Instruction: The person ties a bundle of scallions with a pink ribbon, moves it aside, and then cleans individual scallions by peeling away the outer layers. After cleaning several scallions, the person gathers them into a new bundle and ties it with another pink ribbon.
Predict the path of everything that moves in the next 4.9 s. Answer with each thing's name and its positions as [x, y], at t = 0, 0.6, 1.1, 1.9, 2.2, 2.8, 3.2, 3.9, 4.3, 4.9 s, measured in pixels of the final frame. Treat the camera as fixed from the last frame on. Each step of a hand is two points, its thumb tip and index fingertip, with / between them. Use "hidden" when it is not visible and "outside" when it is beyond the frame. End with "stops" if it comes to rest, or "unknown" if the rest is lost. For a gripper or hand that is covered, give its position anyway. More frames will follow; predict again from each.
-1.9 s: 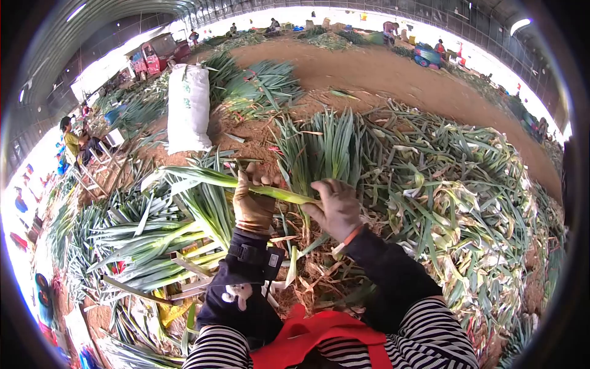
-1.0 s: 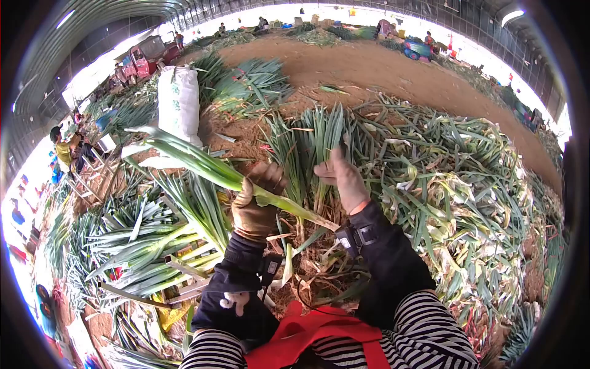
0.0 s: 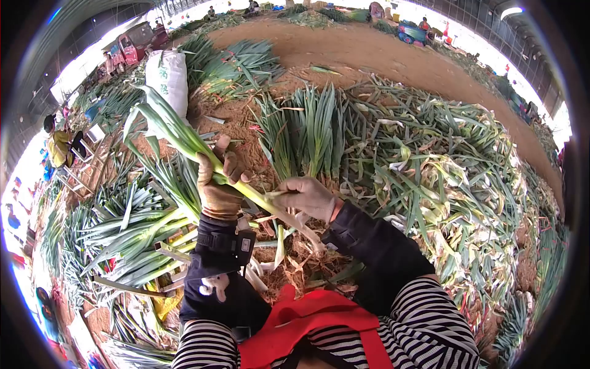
scallion: [221, 173] [189, 184] [171, 198] [178, 209] [196, 217] hidden hidden hidden hidden hidden
left hand: [196, 156]/[225, 138] [158, 163]/[181, 151] [134, 184]/[152, 177] [145, 176]/[164, 180] [183, 188]/[184, 195] [223, 171]/[226, 170] [238, 174]/[241, 175] [234, 180]/[237, 177] [227, 189]/[229, 182] [257, 179]/[256, 181]
right hand: [282, 193]/[275, 188] [305, 228]/[305, 219] [329, 220]/[326, 184] [366, 205]/[370, 193] [349, 220]/[365, 215] [302, 248]/[300, 223] [334, 237]/[331, 232] [296, 180]/[305, 177] [284, 222]/[289, 225] [293, 211]/[293, 209]

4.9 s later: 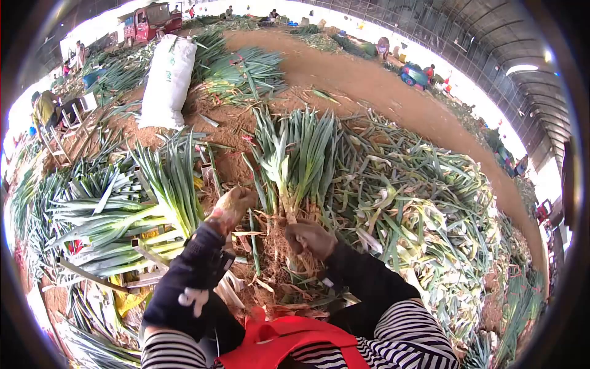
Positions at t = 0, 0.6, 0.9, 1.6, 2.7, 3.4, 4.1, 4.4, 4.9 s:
scallion: [289, 196] [268, 174] [278, 175] [253, 177] [247, 158] [249, 187] [177, 181] [157, 181] [201, 174]
left hand: [257, 196]/[253, 197] [282, 176]/[275, 176] [288, 182]/[274, 179] [253, 170]/[271, 166] [241, 167]/[253, 168] [251, 174]/[268, 174] [162, 155]/[179, 155] [143, 157]/[156, 155] [181, 156]/[213, 153]
right hand: [289, 236]/[288, 233] [283, 266]/[291, 252] [288, 227]/[296, 221] [287, 218]/[282, 212] [274, 224]/[272, 214] [295, 214]/[289, 213] [307, 273]/[308, 269] [366, 241]/[365, 231] [344, 202]/[343, 197]

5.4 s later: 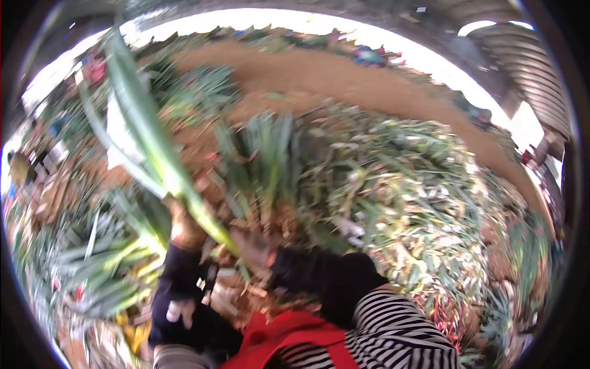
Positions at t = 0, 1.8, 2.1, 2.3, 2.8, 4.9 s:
scallion: [183, 189] [184, 196] [178, 201] [168, 206] [131, 222] hidden
left hand: [160, 199]/[194, 180] [201, 184]/[211, 184] [174, 187]/[185, 178] [156, 187]/[168, 177] [114, 199]/[125, 194] [184, 228]/[181, 211]
right hand: [232, 242]/[226, 232] [231, 234]/[227, 225] [241, 215]/[236, 221] [252, 213]/[247, 215] [256, 273]/[257, 270] [252, 270]/[262, 262]

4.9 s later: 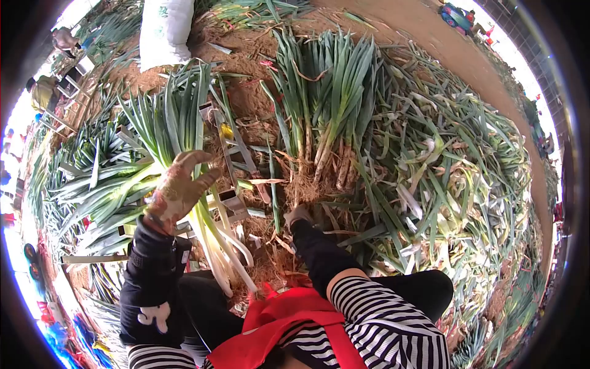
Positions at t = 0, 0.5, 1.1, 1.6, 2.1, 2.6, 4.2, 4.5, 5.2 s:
scallion: [307, 138] [308, 159] [292, 214] [316, 212] [330, 233] [265, 186] [359, 266] [339, 282] [314, 186]
thin scallion: hidden [295, 170] [303, 211] [321, 231] [336, 247] [514, 248] hidden hidden hidden
left hand: [201, 192]/[205, 150] [238, 191]/[228, 169] [277, 186]/[277, 174] [328, 197]/[337, 215] [324, 227]/[328, 226] [366, 192]/[376, 179] [322, 266]/[329, 250] [371, 306]/[371, 275] [310, 159]/[314, 147]
right hand: [286, 219]/[299, 211] [324, 213]/[317, 205] [399, 230]/[392, 222] [360, 266]/[351, 251] [357, 267]/[359, 258] [528, 283]/[522, 263] [372, 268]/[364, 254] [343, 217]/[324, 219] [334, 222]/[324, 208]

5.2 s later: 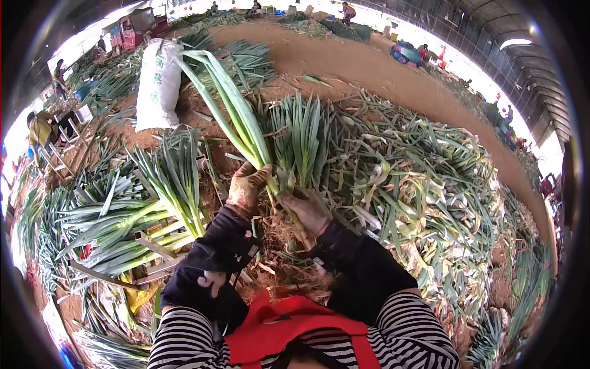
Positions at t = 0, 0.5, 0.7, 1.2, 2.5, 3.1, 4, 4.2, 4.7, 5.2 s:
scallion: [263, 166] [198, 153] [176, 157] [153, 159] [227, 161] [220, 167] [155, 186] [159, 183] [169, 173] [185, 170]
left hand: [265, 166]/[267, 162] [190, 147]/[205, 148] [175, 146]/[189, 151] [164, 146]/[170, 153] [227, 154]/[253, 155] [213, 162]/[245, 159] [124, 164]/[141, 161] [134, 158]/[146, 166] [165, 149]/[162, 156] [177, 152]/[185, 150]
right hand: [283, 198]/[277, 195] [303, 212]/[297, 202] [314, 235]/[320, 229] [368, 177]/[375, 177] [262, 187]/[262, 182] [267, 206]/[263, 202] [324, 238]/[322, 227] [294, 215]/[303, 189] [264, 246]/[263, 204] [265, 233]/[259, 229]

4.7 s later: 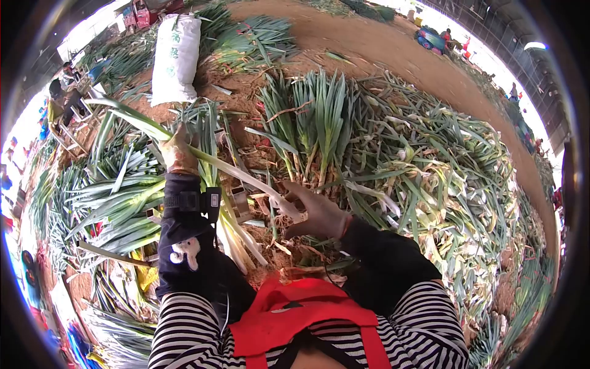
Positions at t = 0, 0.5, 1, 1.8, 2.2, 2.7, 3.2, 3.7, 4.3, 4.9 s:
scallion: [184, 148] [203, 144] [207, 161] [214, 160] [178, 181] hidden hidden hidden hidden hidden
scallion: [326, 150] [326, 150] [326, 150] [326, 150] [326, 150] [326, 150] [326, 150] [331, 85] [352, 142] [301, 155]
left hand: [181, 122]/[178, 130] [194, 124]/[203, 122] [193, 135]/[201, 137] [203, 127]/[206, 134] [178, 166]/[181, 171] [251, 160]/[263, 161] [275, 208]/[292, 194] [278, 176]/[283, 174] [292, 156]/[297, 163] [287, 138]/[295, 141]
right hand: [286, 229]/[287, 183] [288, 215]/[281, 210] [286, 230]/[291, 224] [281, 236]/[291, 229] [330, 255]/[339, 251] [332, 218]/[331, 211] [296, 183]/[306, 180] [329, 127]/[321, 130] [332, 187]/[333, 187] [313, 186]/[311, 187]

